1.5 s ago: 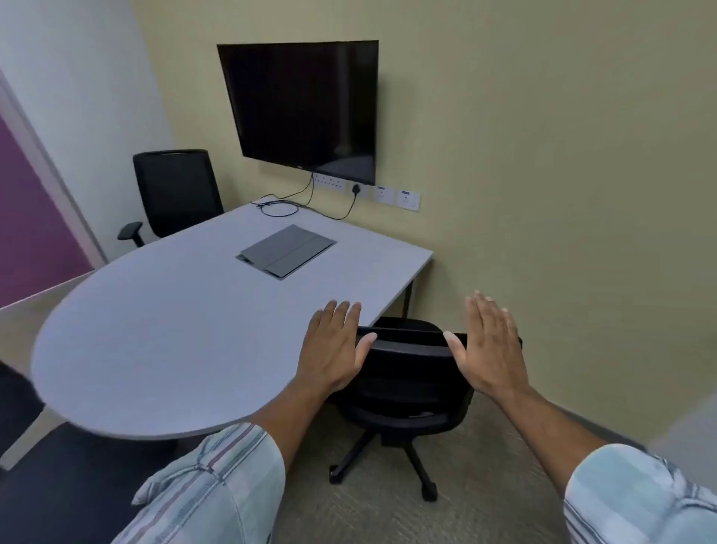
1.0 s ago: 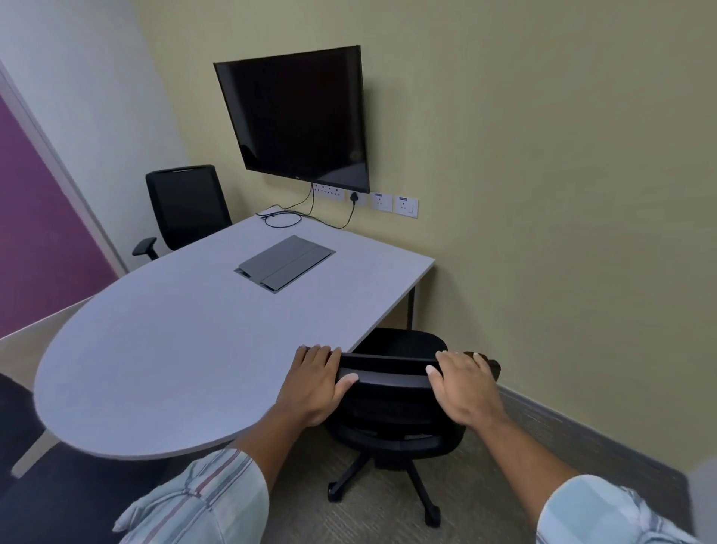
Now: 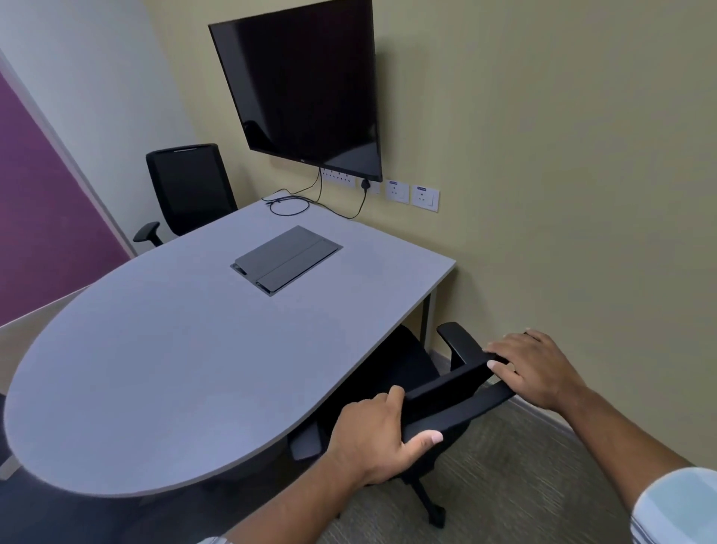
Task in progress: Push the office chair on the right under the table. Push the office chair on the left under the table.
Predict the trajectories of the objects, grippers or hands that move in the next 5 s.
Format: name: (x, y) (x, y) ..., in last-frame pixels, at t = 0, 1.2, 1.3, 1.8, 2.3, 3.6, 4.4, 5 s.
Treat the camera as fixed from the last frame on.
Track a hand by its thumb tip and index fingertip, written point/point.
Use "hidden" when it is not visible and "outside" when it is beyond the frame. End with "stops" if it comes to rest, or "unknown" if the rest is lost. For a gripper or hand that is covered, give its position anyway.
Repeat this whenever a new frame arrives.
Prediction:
black mesh office chair: (409, 424) (442, 354) (442, 351) (430, 331) (429, 329) outside stops
left hand: (438, 432)/(394, 410) (460, 331)/(419, 329) (457, 326)/(419, 329) (439, 305)/(408, 313) (421, 299)/(402, 310) (176, 401)/(139, 399) outside outside
right hand: (493, 360)/(488, 355) (471, 279)/(465, 284) (468, 274)/(463, 281) (453, 260)/(450, 268) (450, 258)/(453, 267) (240, 332)/(249, 301) outside outside

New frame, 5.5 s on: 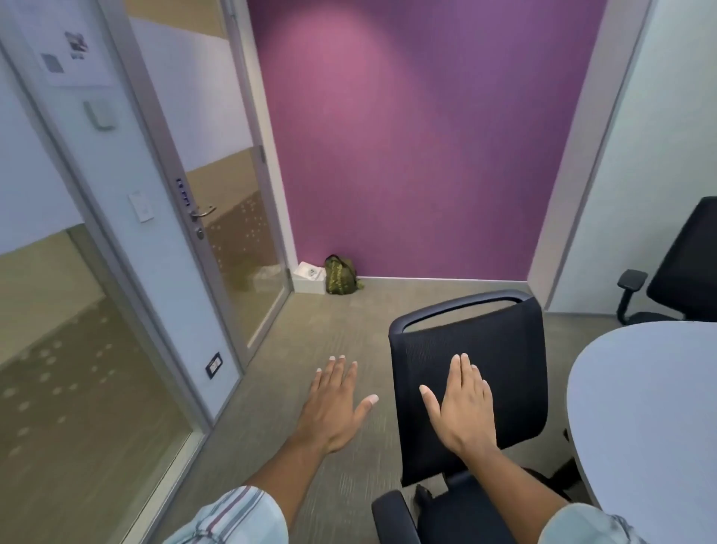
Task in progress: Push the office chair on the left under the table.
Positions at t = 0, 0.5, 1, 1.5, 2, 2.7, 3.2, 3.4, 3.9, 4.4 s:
black mesh office chair: (484, 437) (484, 437) (484, 437) (484, 437) (485, 465) (469, 468) (455, 482) (450, 482) (452, 512) (462, 518)
left hand: (372, 393)/(349, 358) (368, 308)/(362, 282) (434, 271)/(442, 253) (490, 283)/(515, 276) (485, 301)/(513, 303) (446, 308)/(455, 311) (408, 326)/(423, 324) (394, 328)/(413, 328) (370, 363)/(386, 353) (387, 371)/(396, 365)
right hand: (427, 383)/(458, 358) (413, 328)/(454, 319) (444, 298)/(486, 306) (473, 293)/(516, 315) (445, 289)/(474, 317) (402, 308)/(436, 343) (390, 347)/(395, 390) (384, 358)/(384, 396) (384, 414)/(391, 456) (402, 433)/(394, 477)

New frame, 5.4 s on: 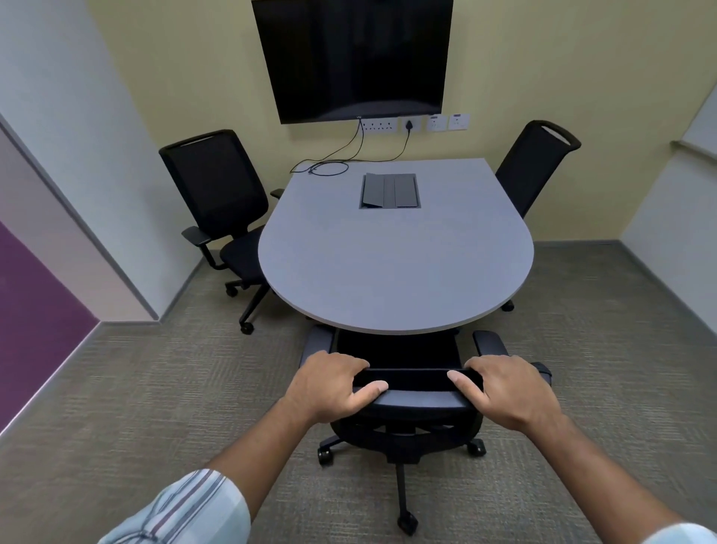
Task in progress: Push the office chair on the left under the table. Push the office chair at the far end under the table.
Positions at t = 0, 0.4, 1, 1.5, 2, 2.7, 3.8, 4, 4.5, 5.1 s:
black mesh office chair: (406, 406) (404, 406) (410, 406) (386, 407) stops
left hand: (385, 376)/(355, 375) (384, 382)/(349, 389) (386, 389)/(350, 395) (285, 343)/(280, 331) (164, 321)/(156, 300) (121, 251)/(113, 243) (122, 175)/(125, 173) (133, 161)/(135, 158) (157, 132)/(156, 127) (194, 125)/(195, 127)
right hand: (453, 371)/(483, 389) (453, 374)/(479, 391) (453, 381)/(468, 386) (372, 336)/(399, 308) (222, 306)/(255, 278) (171, 245)/(197, 232) (144, 176)/(167, 168) (153, 165)/(175, 158) (170, 144)/(193, 139) (172, 133)/(195, 130)

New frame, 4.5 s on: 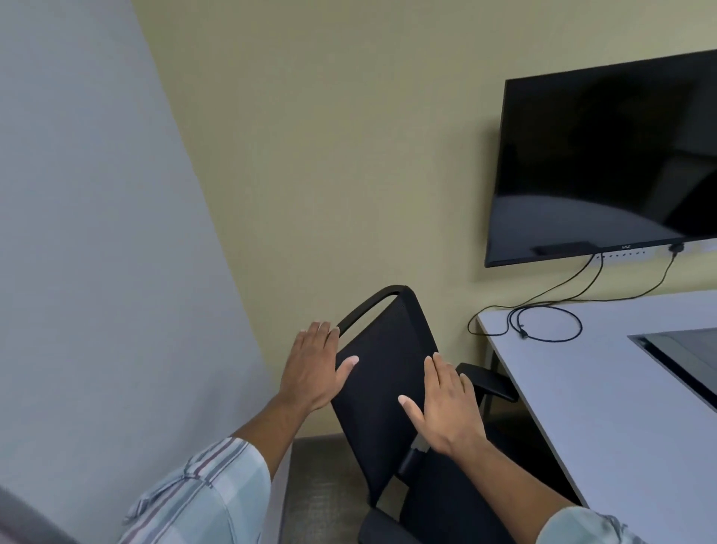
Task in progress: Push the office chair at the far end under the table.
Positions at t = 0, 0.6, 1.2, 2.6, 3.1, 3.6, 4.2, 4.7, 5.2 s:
black mesh office chair: (409, 432) (408, 421) (415, 425) (471, 473) (484, 469) (490, 459) (496, 442) (499, 431) (502, 428)
left hand: (353, 354)/(333, 332) (369, 296)/(356, 293) (358, 303)/(356, 310) (405, 362)/(420, 361) (444, 373)/(457, 373) (454, 367)/(466, 369) (465, 354)/(477, 356) (470, 342)/(482, 346) (475, 340)/(486, 342)
right hand: (404, 390)/(431, 356) (346, 329)/(384, 311) (325, 338)/(369, 316) (373, 407)/(409, 368) (431, 425)/(465, 386) (433, 398)/(471, 432) (455, 384)/(492, 411) (456, 369)/(492, 396) (463, 364)/(498, 390)

